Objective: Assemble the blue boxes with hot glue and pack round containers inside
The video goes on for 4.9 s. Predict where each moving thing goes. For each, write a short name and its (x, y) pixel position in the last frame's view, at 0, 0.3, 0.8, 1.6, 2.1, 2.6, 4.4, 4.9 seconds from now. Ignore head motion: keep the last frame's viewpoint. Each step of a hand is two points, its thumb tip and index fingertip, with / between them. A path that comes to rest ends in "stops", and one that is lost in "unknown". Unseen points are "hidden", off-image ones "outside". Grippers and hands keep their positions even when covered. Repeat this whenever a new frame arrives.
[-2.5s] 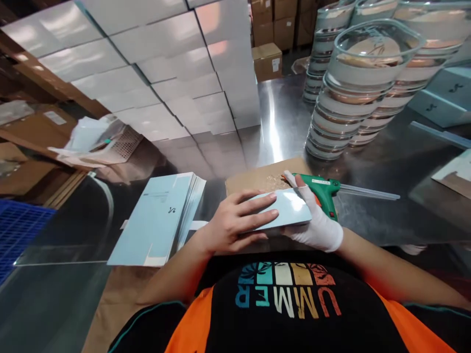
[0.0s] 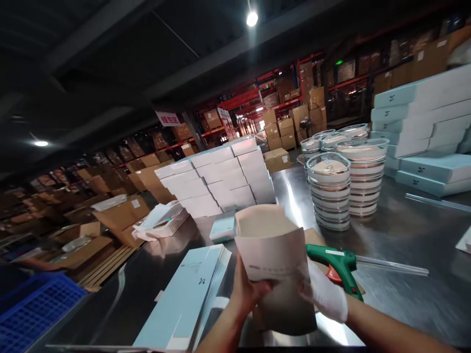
green hot glue gun: (337, 262) (337, 262) (337, 262) (332, 250) (328, 238) (328, 267) (333, 285) (333, 285)
light blue box: (274, 267) (273, 256) (270, 273) (260, 264) (264, 260) (268, 270) (241, 211) (363, 216)
stack of round glass containers: (328, 175) (328, 175) (328, 175) (328, 175) (328, 175) (328, 175) (331, 156) (344, 154)
left hand: (264, 274)/(248, 239) (271, 275)/(239, 241) (257, 287)/(244, 265) (259, 251)/(252, 240) (268, 261)/(256, 247) (253, 254)/(251, 242) (239, 247)/(223, 234) (325, 248)/(345, 251)
right hand: (299, 284)/(277, 237) (292, 266)/(282, 238) (303, 248)/(298, 229) unknown

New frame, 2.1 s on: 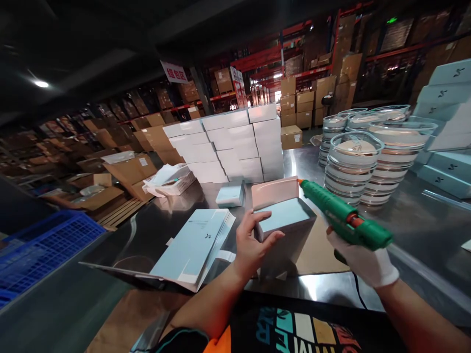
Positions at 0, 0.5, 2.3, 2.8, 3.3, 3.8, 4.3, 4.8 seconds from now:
green hot glue gun: (344, 219) (332, 245) (359, 259) stops
light blue box: (282, 227) (285, 235) (267, 175) (393, 203) (393, 200) (375, 207) (292, 237) (289, 235)
stack of round glass containers: (354, 157) (354, 157) (363, 137) (379, 137) (396, 138) stops
round glass container: hidden hidden hidden hidden hidden (414, 231) (376, 234) (287, 234)
left hand: (282, 230)/(269, 215) (267, 221)/(263, 211) (250, 214)/(235, 200) (341, 227)/(358, 233) (354, 226)/(370, 225) (336, 232)/(344, 221) (287, 256)/(272, 227) (278, 257)/(267, 236)
right hand: (327, 225)/(321, 232) (333, 224)/(335, 235) (374, 127)/(374, 133) unknown

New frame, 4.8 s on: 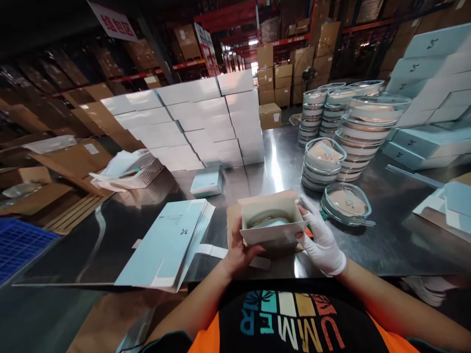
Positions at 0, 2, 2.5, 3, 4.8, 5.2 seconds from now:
green hot glue gun: (309, 229) (305, 224) (310, 221) (313, 219) stops
light blue box: (272, 226) (285, 222) (271, 224) (277, 224) (287, 207) (241, 178)
left hand: (262, 245)/(250, 223) (282, 227)/(271, 212) (260, 220)/(255, 208) (265, 225)/(262, 213) (271, 228)/(248, 204) (240, 178)/(230, 177)
right hand: (297, 231)/(298, 204) (302, 234)/(304, 236) unknown

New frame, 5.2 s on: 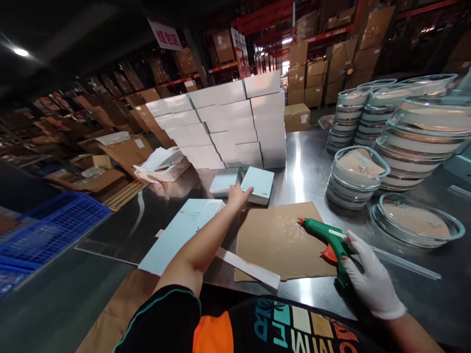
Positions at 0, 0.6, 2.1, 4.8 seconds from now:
light blue box: (258, 184) (254, 176) (288, 170) (246, 167)
left hand: (257, 184)/(247, 182) (251, 187)/(248, 176) (284, 181)/(278, 171) (245, 179)/(243, 172)
right hand: (341, 255)/(341, 237) (357, 268)/(354, 252) (359, 266)/(352, 253) unknown

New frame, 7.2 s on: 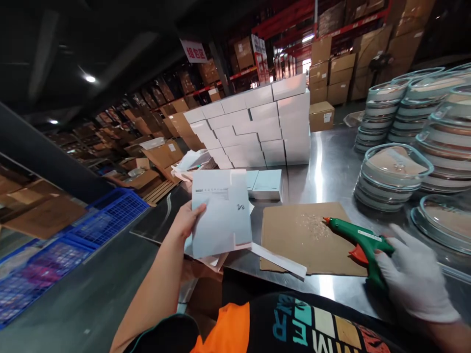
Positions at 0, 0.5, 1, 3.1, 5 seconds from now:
green hot glue gun: (362, 241) (362, 241) (362, 241) (354, 235) (330, 220)
light blue box: (221, 212) (294, 224) (300, 228) (298, 234) (301, 241)
round glass container: (449, 224) (449, 224) (449, 224) (449, 224) (386, 258)
left hand: (207, 203)/(204, 202) (276, 232)/(284, 217) (293, 240)/(279, 209) (278, 213)/(273, 202) (293, 248)/(279, 219)

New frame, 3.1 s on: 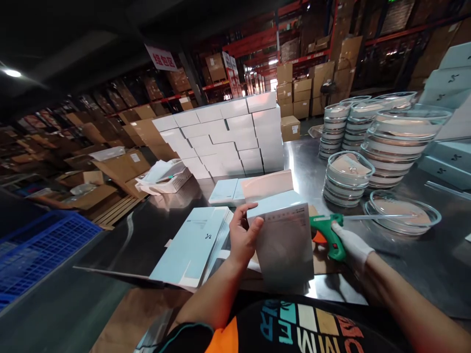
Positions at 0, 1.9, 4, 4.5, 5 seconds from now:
green hot glue gun: (327, 229) (307, 218) hidden (333, 213) (326, 252)
round glass container: (401, 212) (357, 244) hidden hidden hidden
left hand: (262, 217)/(255, 207) (276, 251)/(261, 224) (276, 225)/(267, 216) (271, 228)/(262, 218) (272, 234)/(268, 222)
right hand: (326, 218)/(325, 232) (362, 221)/(357, 226) unknown

